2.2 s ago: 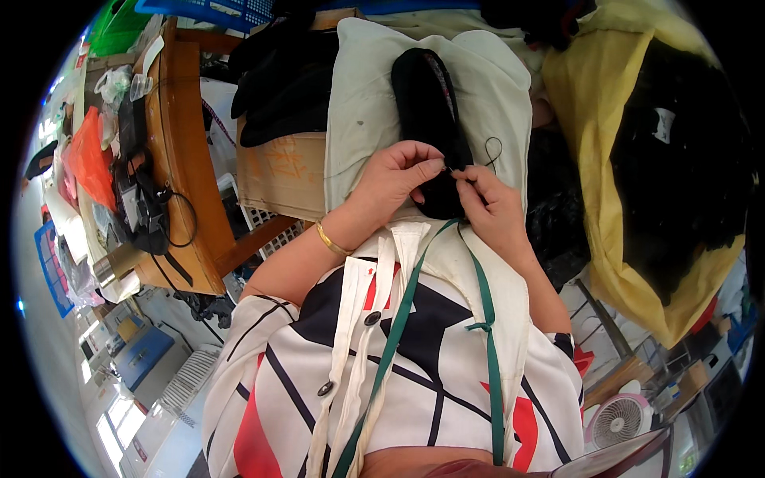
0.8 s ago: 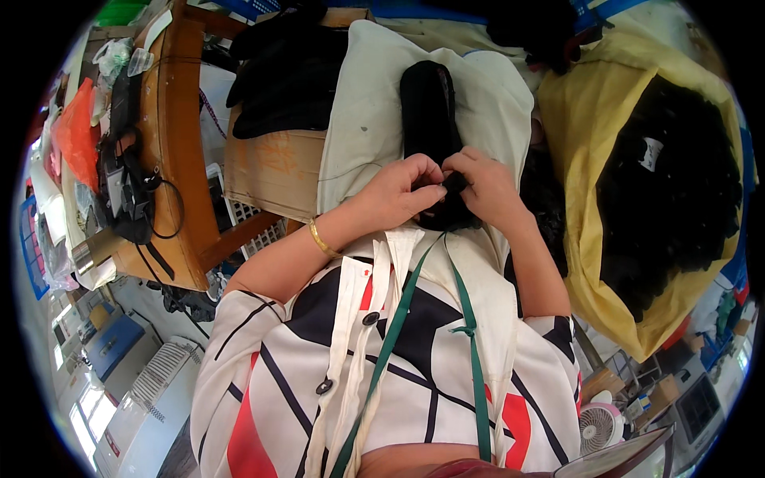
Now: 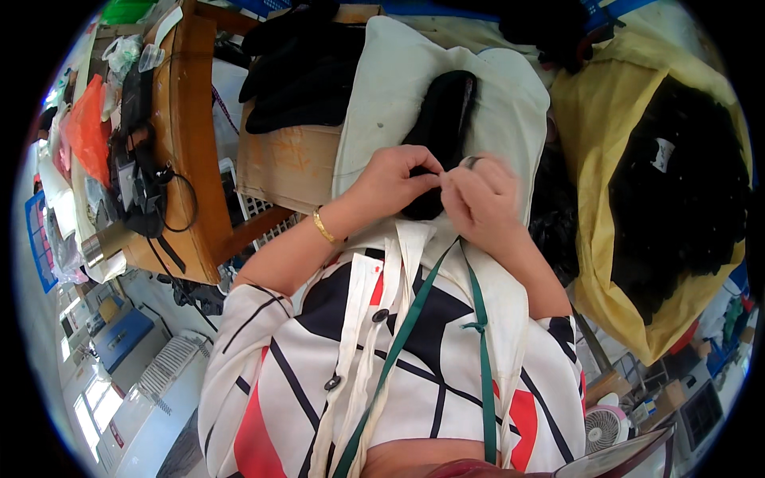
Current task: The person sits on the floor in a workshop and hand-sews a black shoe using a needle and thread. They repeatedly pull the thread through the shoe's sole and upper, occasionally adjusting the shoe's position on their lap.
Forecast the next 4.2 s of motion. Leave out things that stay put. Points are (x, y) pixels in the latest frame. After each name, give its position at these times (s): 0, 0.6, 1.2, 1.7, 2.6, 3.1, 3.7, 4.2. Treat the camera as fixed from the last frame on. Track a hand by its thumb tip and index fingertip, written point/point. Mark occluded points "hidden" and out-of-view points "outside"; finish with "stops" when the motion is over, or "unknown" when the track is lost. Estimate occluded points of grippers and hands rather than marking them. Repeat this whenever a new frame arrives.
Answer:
needle with black thread: (442, 172) (618, 286) (540, 220) (434, 180) (421, 176) (418, 174) (462, 163) (459, 125)
left hand: (435, 180)/(436, 169) (425, 200)/(432, 190) (416, 195)/(430, 187) (408, 202)/(428, 188) (412, 203)/(426, 189) (418, 198)/(423, 188) (422, 185)/(425, 176) (424, 184)/(427, 177)
right hand: (447, 173)/(455, 173) (670, 286)/(652, 285) (551, 210)/(548, 208) (452, 190)/(445, 181) (436, 176)/(440, 169) (425, 160)/(427, 157) (465, 170)/(464, 160) (468, 149)/(461, 141)

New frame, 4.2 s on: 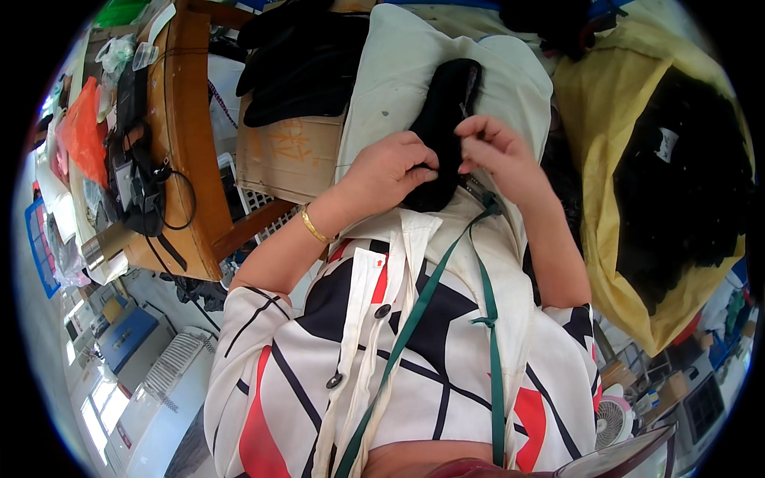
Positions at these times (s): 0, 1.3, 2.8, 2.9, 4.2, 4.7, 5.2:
black fabric shoe: (442, 131) (443, 131) (433, 130) (432, 130) (438, 128) (440, 132) (389, 83)
needle with black thread: (464, 114) (441, 175) (435, 110) (433, 111) (445, 114) (468, 131) (489, 166)
left hand: (429, 174)/(432, 166) (425, 180)/(422, 168) (429, 184)/(429, 173) (428, 184)/(425, 172) (422, 177)/(423, 165) (420, 192)/(403, 185) (312, 69)/(306, 53)
right hand: (473, 138)/(466, 130) (462, 189)/(452, 176) (435, 106)/(439, 111) (443, 99)/(439, 111) (446, 139)/(452, 137) (469, 156)/(478, 154) (508, 179)/(517, 179)

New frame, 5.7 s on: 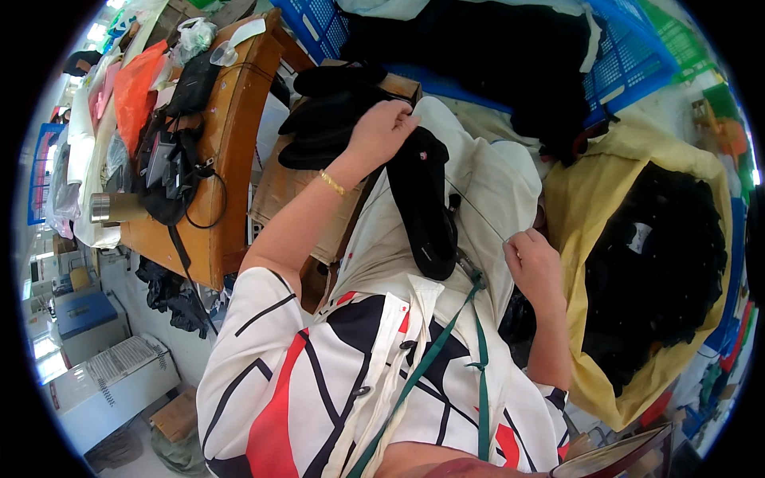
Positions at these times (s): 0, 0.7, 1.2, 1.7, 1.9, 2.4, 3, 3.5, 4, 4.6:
needle with black thread: (500, 237) (440, 156) (447, 155) (453, 186) (470, 155) (457, 160) (430, 191) (501, 241) (461, 207) (423, 169)
left hand: (415, 118)/(408, 115) (426, 173)/(415, 163) (426, 174)/(416, 165) (418, 153)/(417, 145) (426, 166)/(426, 147) (425, 175)/(420, 157) (421, 174)/(417, 156) (429, 174)/(410, 141) (422, 153)/(404, 151) (417, 154)/(411, 160)
right hand: (511, 246)/(517, 246) (437, 170)/(439, 159) (438, 172)/(441, 167) (454, 191)/(462, 191) (470, 155)/(476, 162) (487, 147)/(478, 162) (439, 199)/(437, 210) (501, 254)/(504, 245) (475, 195)/(471, 195) (431, 181)/(428, 183)

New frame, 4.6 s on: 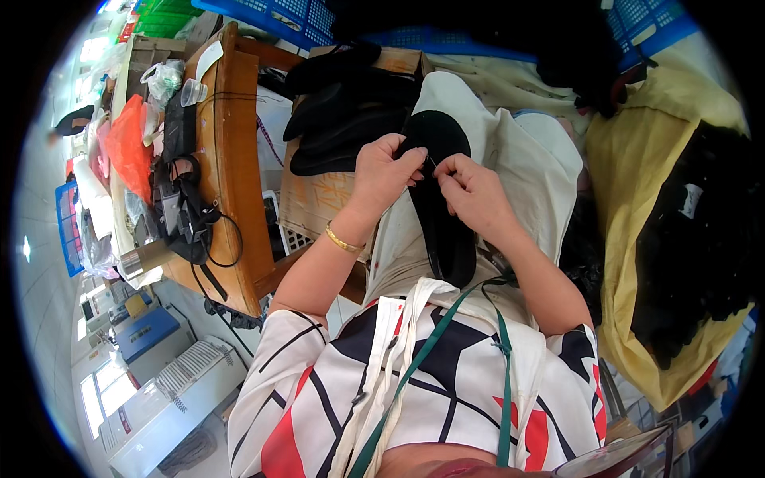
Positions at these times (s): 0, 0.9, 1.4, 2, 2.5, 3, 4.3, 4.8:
black fabric shoe: (439, 203) (442, 203) (439, 203) (441, 208) (444, 198) (443, 195) (444, 205) (433, 242)
needle with black thread: (434, 166) (437, 162) (437, 159) (424, 145) (571, 126) (473, 139) hidden (479, 236)
left hand: (424, 149)/(419, 157) (422, 147)/(422, 153) (422, 148)/(422, 154) (427, 152)/(425, 159) (429, 149)/(424, 159) (410, 165)/(408, 146) (435, 152)/(439, 131) (464, 212)/(465, 208)
right hand: (445, 180)/(443, 180) (449, 169)/(448, 163) (445, 165)/(449, 161) (436, 143)/(441, 142) (589, 118)/(589, 117) (477, 154)/(477, 146) (438, 161)/(433, 179) (483, 245)/(474, 258)

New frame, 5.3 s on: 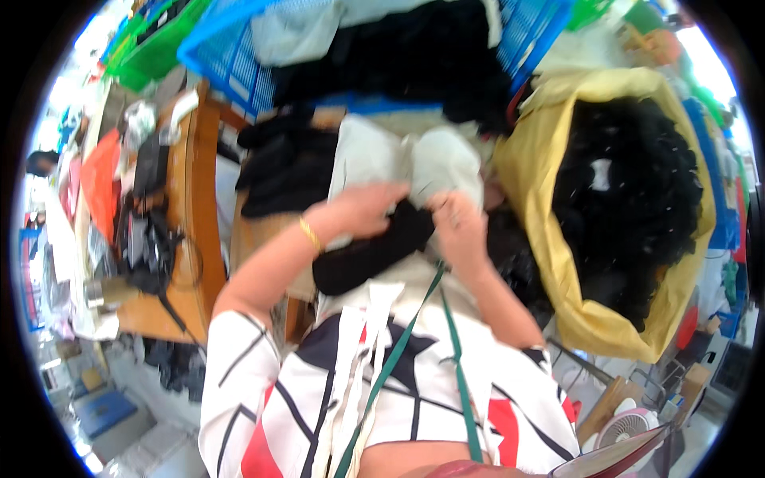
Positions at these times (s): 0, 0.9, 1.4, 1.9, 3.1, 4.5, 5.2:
needle with black thread: (401, 212) (409, 213) (401, 215) (442, 210) (564, 232) (394, 209) (456, 199)
left hand: (386, 217)/(403, 193) (394, 212)/(390, 217) (393, 215)/(390, 218) (390, 218)/(387, 220) (399, 215)/(387, 205) (396, 214)/(393, 218) (396, 217)/(391, 220)
right hand: (435, 206)/(433, 209) (420, 217)/(419, 213) (407, 212)/(408, 211) (450, 192)/(446, 196) (604, 220)/(598, 220) (401, 205)/(404, 207) (526, 182)/(525, 185)

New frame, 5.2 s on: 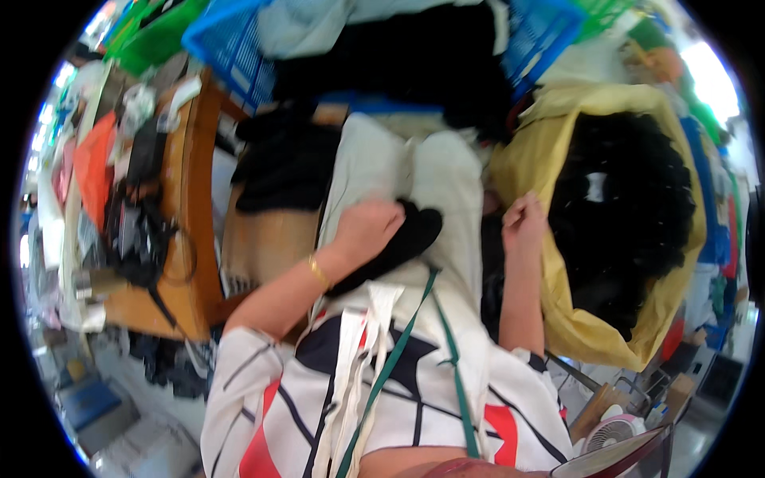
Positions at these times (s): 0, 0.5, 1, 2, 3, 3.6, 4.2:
needle with black thread: (462, 205) (511, 201) (484, 194) (458, 201) stops
small thread snips: (428, 265) (428, 265) (428, 265) (422, 219) (427, 220) (415, 220) (415, 220)
right hand: (531, 193)/(529, 196) (541, 180)/(539, 185) (488, 220)/(496, 212) (421, 214)/(422, 223) (424, 224)/(429, 218) (420, 226)/(427, 221) (419, 226)/(428, 223)

